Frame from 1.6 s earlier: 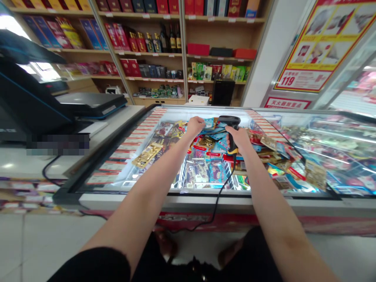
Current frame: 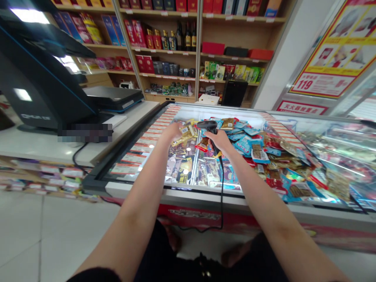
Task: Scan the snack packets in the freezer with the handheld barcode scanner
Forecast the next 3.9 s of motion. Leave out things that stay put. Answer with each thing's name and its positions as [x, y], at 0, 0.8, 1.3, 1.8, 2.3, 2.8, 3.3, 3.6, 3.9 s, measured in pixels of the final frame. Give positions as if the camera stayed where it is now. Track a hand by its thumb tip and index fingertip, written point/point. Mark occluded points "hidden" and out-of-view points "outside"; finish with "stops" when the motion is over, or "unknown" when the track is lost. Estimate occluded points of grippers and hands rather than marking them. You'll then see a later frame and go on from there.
black handheld barcode scanner: [210, 128] [211, 129] [211, 129] [211, 129] [211, 129] [216, 127] [242, 122] [241, 124] [239, 125]
gold snack packet: [184, 133] [188, 128] [188, 127] [188, 127] [187, 127] [187, 123] [219, 116] [223, 125] [221, 127]
left hand: [180, 139]/[184, 131] [185, 130]/[184, 126] [184, 129]/[184, 125] [183, 128]/[184, 124] [181, 127]/[183, 124] [183, 126]/[182, 123] [215, 119]/[212, 115] [217, 128]/[218, 125] [214, 127]/[214, 125]
right hand: [205, 134]/[209, 138] [205, 136]/[210, 141] [205, 136]/[210, 141] [205, 136]/[210, 142] [205, 136]/[211, 142] [210, 132]/[215, 139] [234, 124]/[239, 128] [233, 128]/[238, 133] [231, 129]/[236, 134]

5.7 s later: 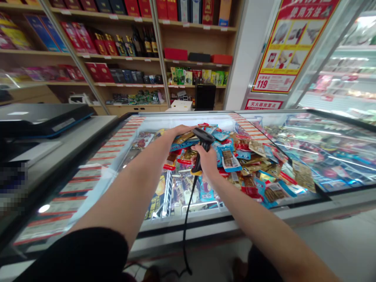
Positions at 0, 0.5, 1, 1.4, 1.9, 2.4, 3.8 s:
black handheld barcode scanner: [203, 140] [219, 141] [225, 139] [218, 139] [211, 140] [199, 128] [177, 136]
gold snack packet: [184, 138] [197, 152] [197, 180] [197, 180] [192, 195] [162, 144] [152, 143]
left hand: [196, 129]/[190, 130] [201, 136]/[193, 138] [180, 145]/[171, 140] [194, 184]/[185, 155] [195, 202]/[185, 186] [161, 148]/[160, 144] [157, 137]/[152, 138]
right hand: [193, 146]/[198, 145] [212, 145]/[214, 146] [217, 141]/[221, 143] [212, 143]/[214, 145] [205, 147]/[208, 149] [192, 136]/[196, 135] [172, 140]/[180, 146]

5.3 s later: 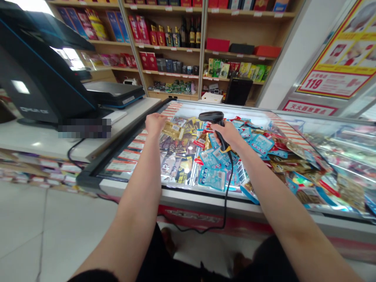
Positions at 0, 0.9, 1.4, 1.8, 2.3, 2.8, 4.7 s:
red-edged snack packet: hidden [202, 129] [203, 137] [199, 129] [194, 120] [192, 119] hidden

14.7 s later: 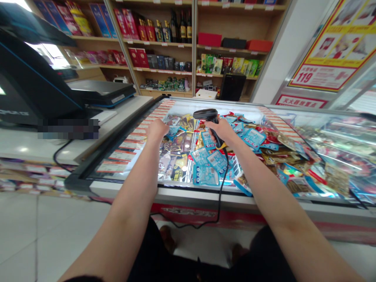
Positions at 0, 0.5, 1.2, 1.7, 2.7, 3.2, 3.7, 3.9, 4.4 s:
red-edged snack packet: hidden hidden [200, 126] [198, 125] [188, 118] [183, 114] [182, 114] [181, 114] [177, 124]

